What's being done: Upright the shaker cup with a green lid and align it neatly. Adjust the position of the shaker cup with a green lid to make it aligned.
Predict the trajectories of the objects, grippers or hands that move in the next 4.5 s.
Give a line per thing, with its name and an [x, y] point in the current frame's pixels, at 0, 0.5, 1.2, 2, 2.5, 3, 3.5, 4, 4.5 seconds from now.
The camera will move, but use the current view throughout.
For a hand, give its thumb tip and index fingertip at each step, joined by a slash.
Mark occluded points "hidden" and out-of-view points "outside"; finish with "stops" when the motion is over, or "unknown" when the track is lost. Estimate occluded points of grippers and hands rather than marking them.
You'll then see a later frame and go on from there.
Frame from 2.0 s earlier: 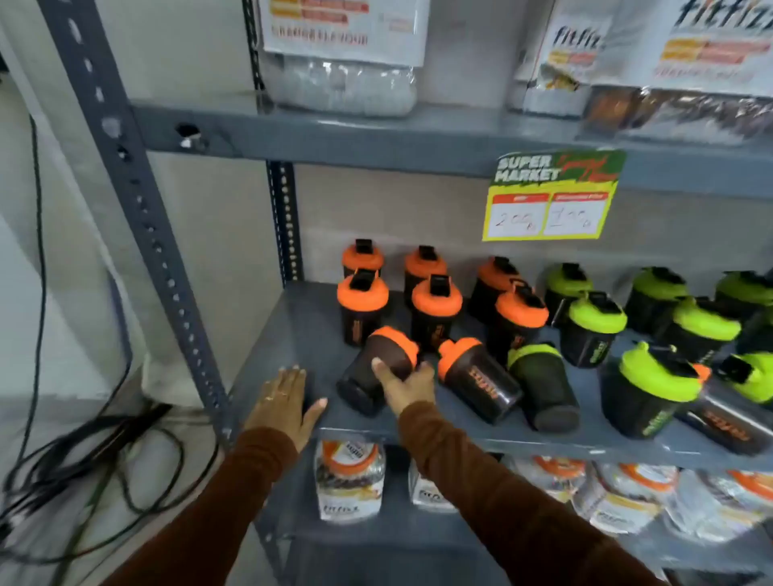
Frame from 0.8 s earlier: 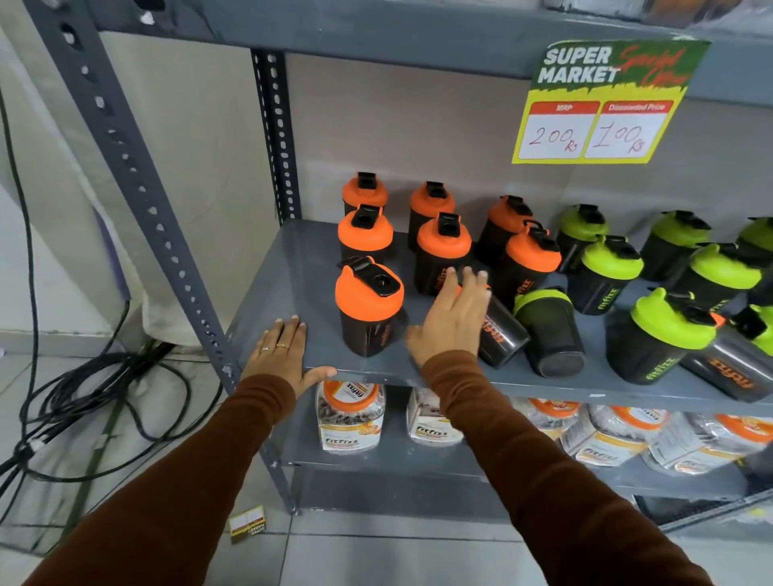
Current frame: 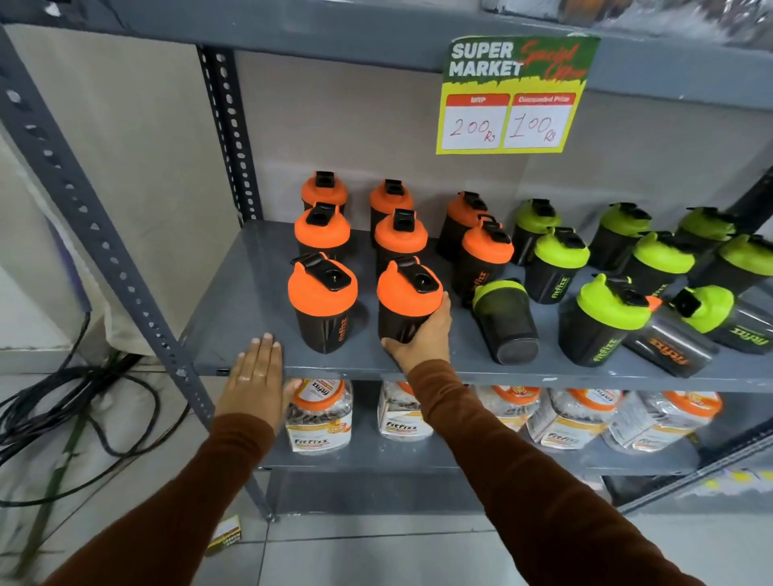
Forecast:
black shaker cup with green lid: [505, 320] [503, 318] [704, 252] [739, 318] [733, 321] stops
black shaker cup with orange lid: [672, 340] [672, 340] [672, 340] [672, 340] [656, 317] [696, 295] [523, 310] stops
black shaker cup with green lid: [728, 319] [728, 319] [728, 319] [728, 319] [728, 319] [728, 319] [728, 319] [728, 319] [699, 321]
left hand: [297, 379]/[273, 344] [471, 392]/[448, 369] [558, 379]/[515, 328] [542, 376]/[513, 329] [542, 375]/[512, 329] [544, 375]/[498, 342] [478, 381]/[451, 363] [556, 396]/[524, 383] [759, 373]/[663, 336]
right hand: [385, 341]/[442, 293] [486, 308]/[547, 298] [697, 247]/[733, 238] [733, 327]/outside [646, 341]/[682, 295] [642, 337]/[743, 284] [501, 338]/[545, 291] [621, 369]/[617, 364] [761, 346]/outside

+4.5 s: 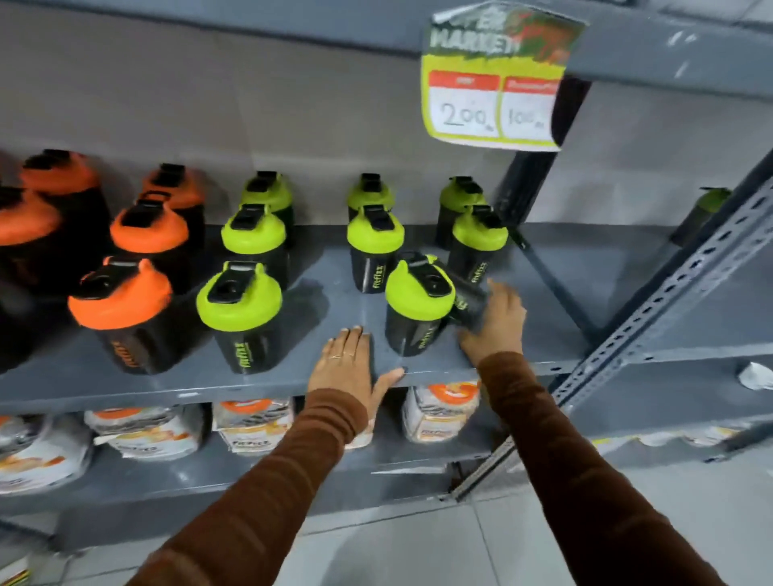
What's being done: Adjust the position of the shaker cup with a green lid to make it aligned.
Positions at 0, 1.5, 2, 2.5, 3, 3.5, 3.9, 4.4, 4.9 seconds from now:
black shaker cup with green lid: [418, 306] [418, 306] [411, 305] [389, 309] [392, 318] stops
black shaker cup with green lid: [465, 301] [504, 309] [505, 306] [504, 306] [507, 310] [508, 312] stops
left hand: [406, 368]/[365, 327] [415, 352]/[368, 322] [435, 342]/[385, 310] [411, 355]/[373, 321] [408, 361]/[372, 332] [408, 362]/[372, 332] [406, 361]/[370, 334] [403, 361]/[369, 330] [396, 361]/[353, 325]
right hand: [457, 332]/[488, 293] [476, 342]/[525, 328] [478, 345]/[528, 309] [480, 349]/[523, 309] [482, 357]/[525, 311] [486, 360]/[523, 320] [484, 358]/[521, 323] [482, 356]/[517, 320] [469, 377]/[505, 352]

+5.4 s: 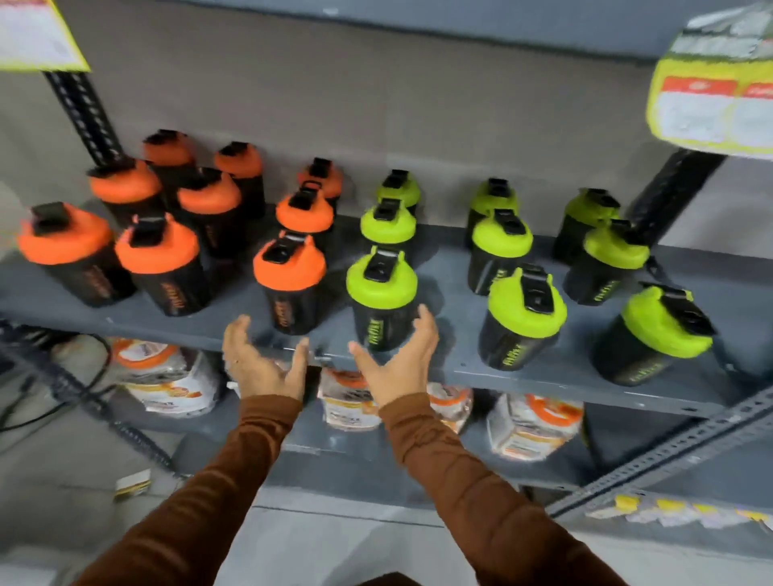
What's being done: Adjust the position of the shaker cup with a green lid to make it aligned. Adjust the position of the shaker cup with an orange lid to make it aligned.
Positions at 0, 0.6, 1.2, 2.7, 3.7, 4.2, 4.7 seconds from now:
black shaker cup with orange lid: [163, 266] [163, 266] [163, 266] [180, 270] stops
black shaker cup with green lid: [382, 298] [387, 300] [389, 303] [359, 298] stops
left hand: [303, 339]/[253, 320] [301, 338]/[260, 280] [299, 338]/[260, 281] [111, 305]/[72, 268] [93, 309]/[75, 278] stops
right hand: [350, 342]/[415, 307] [352, 335]/[411, 309] [352, 339]/[411, 312] [154, 315]/[214, 275] [157, 317]/[207, 285] stops

